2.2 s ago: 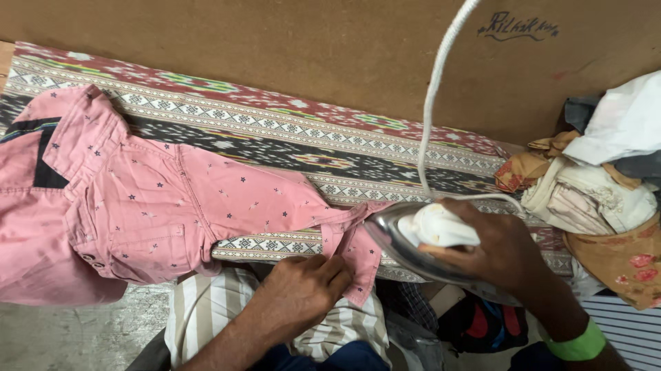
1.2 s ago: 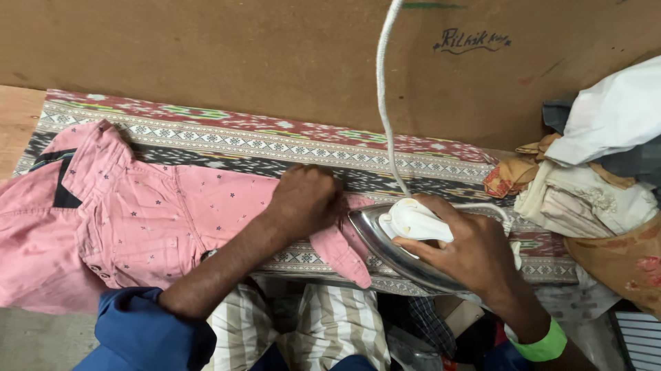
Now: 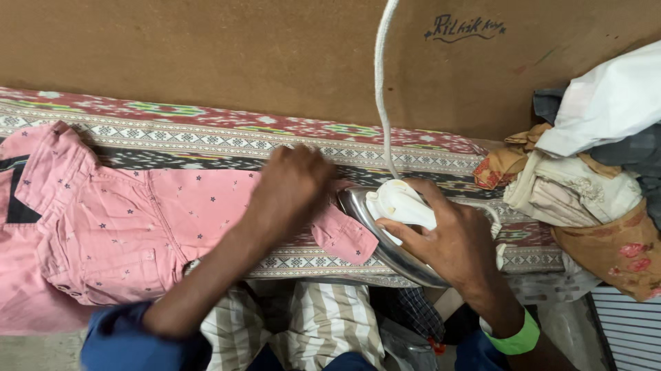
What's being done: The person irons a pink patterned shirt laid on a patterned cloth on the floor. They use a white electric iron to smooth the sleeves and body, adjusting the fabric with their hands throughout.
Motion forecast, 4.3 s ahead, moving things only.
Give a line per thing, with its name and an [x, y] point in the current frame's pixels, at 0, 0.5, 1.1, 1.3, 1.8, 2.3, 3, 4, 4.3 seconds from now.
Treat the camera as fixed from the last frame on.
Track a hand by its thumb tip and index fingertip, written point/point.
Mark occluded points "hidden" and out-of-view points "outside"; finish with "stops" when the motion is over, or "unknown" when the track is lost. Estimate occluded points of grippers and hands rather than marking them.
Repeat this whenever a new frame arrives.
white and steel electric iron: [405, 222] [408, 221] [397, 210] [401, 210] [385, 185] [385, 202] [380, 229] [385, 246] [382, 245]
left hand: [334, 191]/[321, 179] [332, 260]/[330, 213] [311, 243]/[322, 230] [316, 240]/[325, 231] [312, 242]/[321, 233] [316, 258]/[324, 249] [314, 287]/[315, 277] [312, 304]/[312, 296] [308, 304]/[311, 295]
right hand: [381, 225]/[406, 182] [387, 224]/[412, 179] [376, 212]/[399, 168] [378, 210]/[403, 167] [358, 178]/[384, 143] [367, 199]/[390, 164] [364, 249]/[364, 191] [371, 268]/[370, 214] [372, 277]/[364, 216]

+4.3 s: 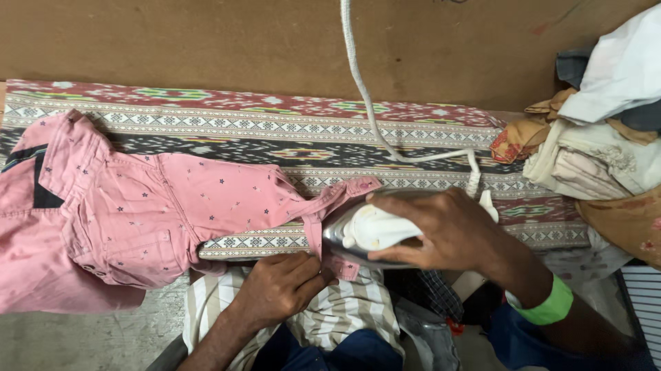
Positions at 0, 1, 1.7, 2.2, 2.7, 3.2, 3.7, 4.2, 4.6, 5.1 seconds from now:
white and steel electric iron: [390, 228] [419, 222] [473, 198] [504, 189] [438, 200] [426, 202] [427, 202] [436, 193] [448, 191] [444, 191]
pink patterned shirt: [140, 210] [142, 220] [134, 225] [140, 212] [133, 217] [135, 214] [134, 217] [138, 217] stops
left hand: [318, 287]/[320, 278] [371, 167]/[350, 187] [360, 169]/[359, 150] [360, 172]/[368, 145] [384, 170]/[374, 146] [379, 176]/[375, 152] [350, 193]/[356, 161] [354, 212]/[350, 189] [363, 196]/[348, 187] [358, 220]/[347, 208]
right hand: [380, 260]/[372, 199] [417, 245]/[409, 188] [459, 206]/[474, 165] [497, 185]/[519, 149] [427, 208]/[434, 165] [416, 216]/[422, 169] [414, 218]/[418, 171] [417, 198]/[435, 157] [420, 189]/[447, 153] [422, 197]/[444, 156]

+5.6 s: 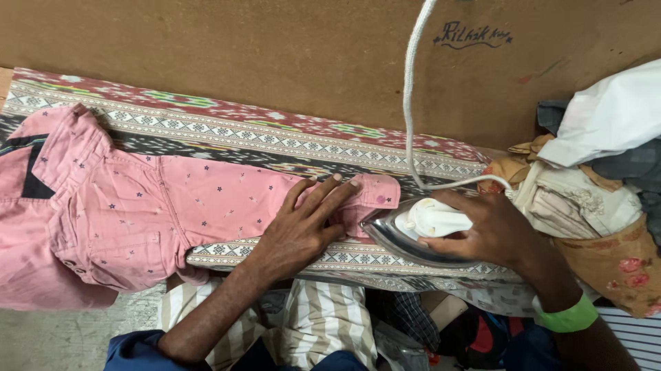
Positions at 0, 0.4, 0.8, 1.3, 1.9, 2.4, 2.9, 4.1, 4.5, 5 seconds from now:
white and steel electric iron: [432, 229] [431, 224] [432, 224] [432, 232] [436, 238] [430, 233] [426, 236] [443, 219] [436, 201] [424, 204]
left hand: [338, 236]/[341, 229] [352, 228]/[356, 208] [346, 219]/[340, 202] [337, 218]/[337, 188] [357, 194]/[361, 163] [357, 169]/[365, 151] [360, 162]/[365, 148] [353, 236]/[357, 222] [347, 233]/[353, 221] [354, 231]/[349, 224]
right hand: [430, 246]/[429, 193] [424, 238]/[431, 191] [409, 224]/[428, 186] [409, 234]/[423, 191] [409, 239]/[424, 189] [400, 225]/[424, 185] [396, 223]/[421, 182] [415, 213]/[440, 184] [406, 183]/[435, 151] [394, 196]/[413, 166]

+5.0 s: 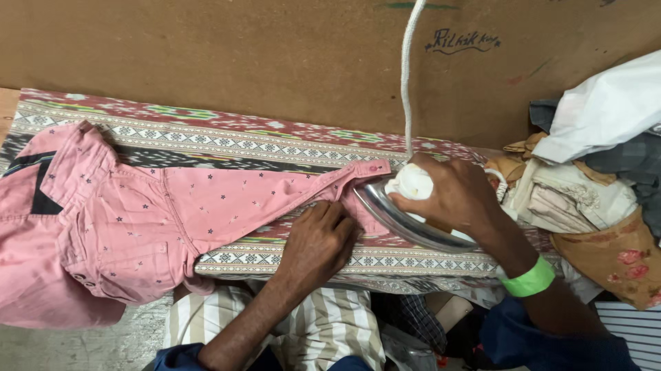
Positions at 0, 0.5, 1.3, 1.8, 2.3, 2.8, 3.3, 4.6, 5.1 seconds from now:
white and steel electric iron: [421, 205] [415, 196] [407, 196] [402, 199] [408, 196] [412, 206] [411, 209] [414, 225] [426, 202]
left hand: [354, 235]/[349, 228] [349, 227]/[348, 211] [337, 203]/[335, 178] [336, 191]/[332, 183] [328, 232]/[339, 210] [331, 238]/[341, 224] [322, 242]/[331, 228] [348, 216]/[343, 202] [340, 183]/[336, 174]
right hand: [392, 198]/[409, 168] [383, 192]/[402, 152] [373, 183]/[395, 144] [366, 188]/[394, 147] [375, 182]/[401, 145] [379, 202]/[395, 162] [382, 212]/[393, 171] [388, 233]/[387, 183] [392, 196]/[403, 157]

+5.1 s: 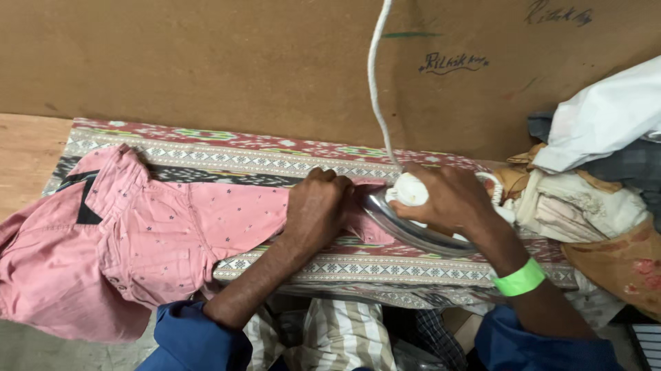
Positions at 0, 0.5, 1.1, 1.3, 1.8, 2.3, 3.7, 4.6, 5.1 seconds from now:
white and steel electric iron: [426, 213] [423, 209] [408, 215] [412, 219] [403, 216] [416, 246] [459, 211] [460, 239] [450, 253]
left hand: [346, 198]/[342, 190] [347, 185]/[343, 178] [351, 180]/[347, 175] [350, 178]/[347, 175] [346, 174]/[344, 174] [353, 200]/[349, 194] [340, 250]/[349, 241] [372, 204]/[378, 205] [369, 210]/[378, 204]
right hand: [393, 208]/[403, 173] [389, 202]/[401, 162] [375, 214]/[387, 181] [377, 212]/[396, 179] [370, 207]/[390, 173] [387, 251]/[397, 213] [430, 190]/[455, 168] [436, 234]/[453, 203] [424, 254]/[438, 216]

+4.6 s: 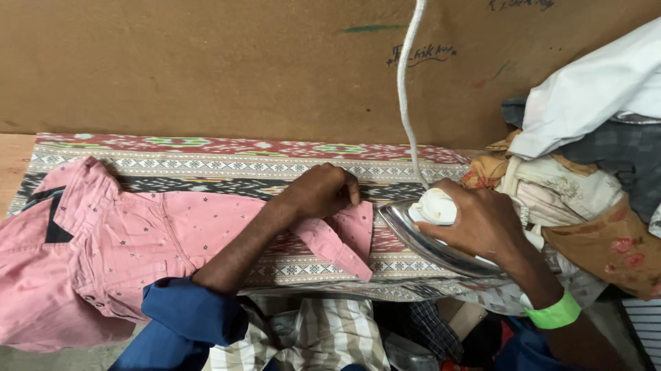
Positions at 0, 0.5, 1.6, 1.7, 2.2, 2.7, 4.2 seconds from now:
white and steel electric iron: [444, 230] [433, 245] [418, 240] [418, 240] [411, 253] [406, 241] [389, 246]
left hand: [354, 202]/[360, 201] [352, 208]/[361, 201] [344, 205]/[348, 201] [344, 203]/[348, 199] [336, 205]/[327, 197] [339, 254]/[333, 214] [322, 285]/[327, 277]
right hand: [420, 227]/[435, 194] [408, 248]/[420, 209] [387, 237]/[408, 199] [386, 233]/[408, 198] [374, 250]/[386, 201] [375, 234]/[397, 194] [357, 248]/[367, 202]

